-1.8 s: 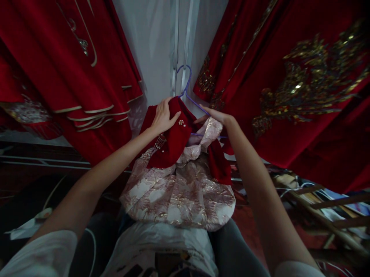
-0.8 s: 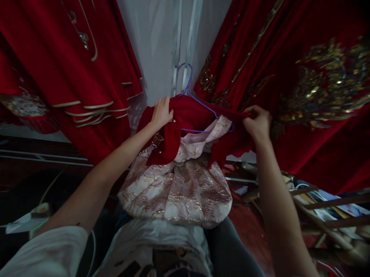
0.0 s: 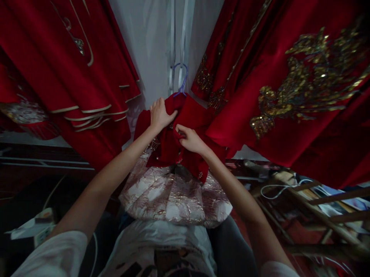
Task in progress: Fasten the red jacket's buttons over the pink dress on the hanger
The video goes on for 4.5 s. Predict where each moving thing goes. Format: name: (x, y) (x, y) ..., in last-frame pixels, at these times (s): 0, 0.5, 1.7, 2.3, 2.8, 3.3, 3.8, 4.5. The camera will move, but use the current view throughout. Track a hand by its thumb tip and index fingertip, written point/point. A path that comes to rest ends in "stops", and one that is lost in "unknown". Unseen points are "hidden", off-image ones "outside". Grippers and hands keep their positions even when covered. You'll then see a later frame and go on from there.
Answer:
red jacket: (184, 129) (185, 129) (181, 137) stops
left hand: (177, 111)/(169, 103) (174, 113)/(168, 103) (179, 137)/(177, 134) (178, 138)/(176, 134) (178, 135)/(176, 132) (179, 138)/(178, 134) stops
right hand: (183, 142)/(180, 137) (179, 139)/(177, 133) (181, 135)/(183, 131) stops

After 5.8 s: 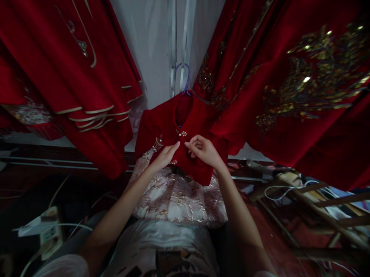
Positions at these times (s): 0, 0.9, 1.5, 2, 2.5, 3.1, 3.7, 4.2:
left hand: (180, 144)/(183, 151) (165, 143)/(160, 140) (165, 141)/(164, 137) (166, 141)/(165, 138) (165, 142)/(164, 140) (167, 165)/(164, 158) (170, 162)/(170, 158) (170, 162)/(170, 158)
right hand: (187, 145)/(191, 145) (187, 154)/(191, 146) (167, 139)/(166, 134) (169, 138)/(169, 137) (169, 139)/(167, 139) (181, 156)/(182, 154) (179, 161)/(180, 158) (172, 160)/(175, 158)

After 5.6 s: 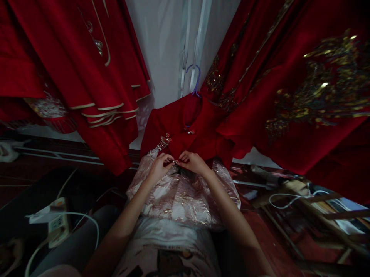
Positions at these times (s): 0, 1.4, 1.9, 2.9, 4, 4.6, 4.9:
red jacket: (186, 140) (189, 140) (191, 140) (196, 139) (192, 114) (192, 121) (198, 132)
pink brocade dress: (184, 198) (184, 198) (184, 198) (184, 198) (184, 198) (184, 198) (186, 182)
left hand: (173, 163)/(174, 160) (172, 142)/(171, 141) (184, 138)/(185, 134) (190, 130)/(192, 133) unknown
right hand: (179, 164)/(180, 160) (188, 167)/(189, 165) (192, 174)/(193, 171) (192, 170)/(192, 170) (204, 119)/(216, 119) (232, 103)/(229, 116) (235, 115)/(233, 114)

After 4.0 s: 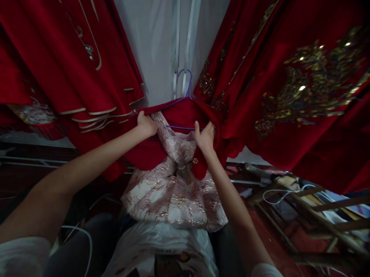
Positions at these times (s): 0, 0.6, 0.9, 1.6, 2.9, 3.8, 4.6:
red jacket: (184, 117) (184, 123) (190, 134) stops
right hand: (197, 121)/(209, 120) (223, 105)/(221, 118) (226, 116)/(224, 116) (221, 143)/(218, 144) (236, 127)/(234, 127) (216, 115)/(216, 116) (217, 115)/(217, 116)

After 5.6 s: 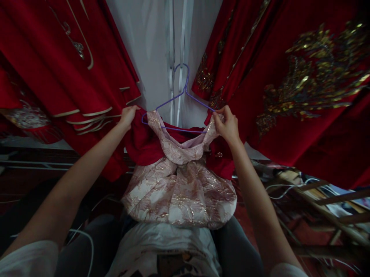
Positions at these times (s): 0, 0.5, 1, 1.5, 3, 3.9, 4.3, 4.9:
red jacket: (180, 135) (178, 125) (182, 123) (184, 120) (183, 127) (184, 139) stops
pink brocade dress: (180, 185) (180, 187) (181, 187) (179, 200) stops
left hand: (138, 108)/(139, 109) (182, 121)/(180, 121) (178, 123)/(176, 120) (172, 120)/(171, 117) (176, 126)/(175, 124) (184, 136)/(183, 132) stops
right hand: (214, 113)/(215, 113) (216, 108)/(217, 115) (205, 101)/(209, 110) (215, 113)/(220, 102) (197, 136)/(196, 125) (189, 134)/(190, 130) (189, 134)/(189, 131) (186, 135)/(188, 132)

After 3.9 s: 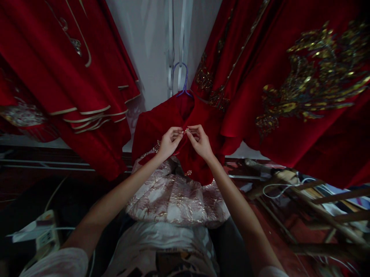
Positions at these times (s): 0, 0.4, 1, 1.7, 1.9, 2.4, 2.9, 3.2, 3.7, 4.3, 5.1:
left hand: (183, 135)/(182, 131) (184, 135)/(183, 132) (183, 136)/(183, 133) (182, 140)/(181, 134) (183, 138)/(181, 134) (182, 137)/(182, 133) (180, 141)/(180, 137) (181, 141)/(179, 134) (184, 145)/(182, 143) (175, 145)/(167, 154) (166, 143)/(163, 134)
right hand: (188, 133)/(189, 129) (187, 133)/(187, 130) (185, 134)/(187, 131) (181, 134)/(186, 130) (183, 134)/(187, 132) (183, 136)/(190, 130) (187, 142)/(191, 136) (192, 139)/(196, 134) (188, 142)/(188, 139) (169, 161)/(174, 151) (169, 155)/(171, 153)

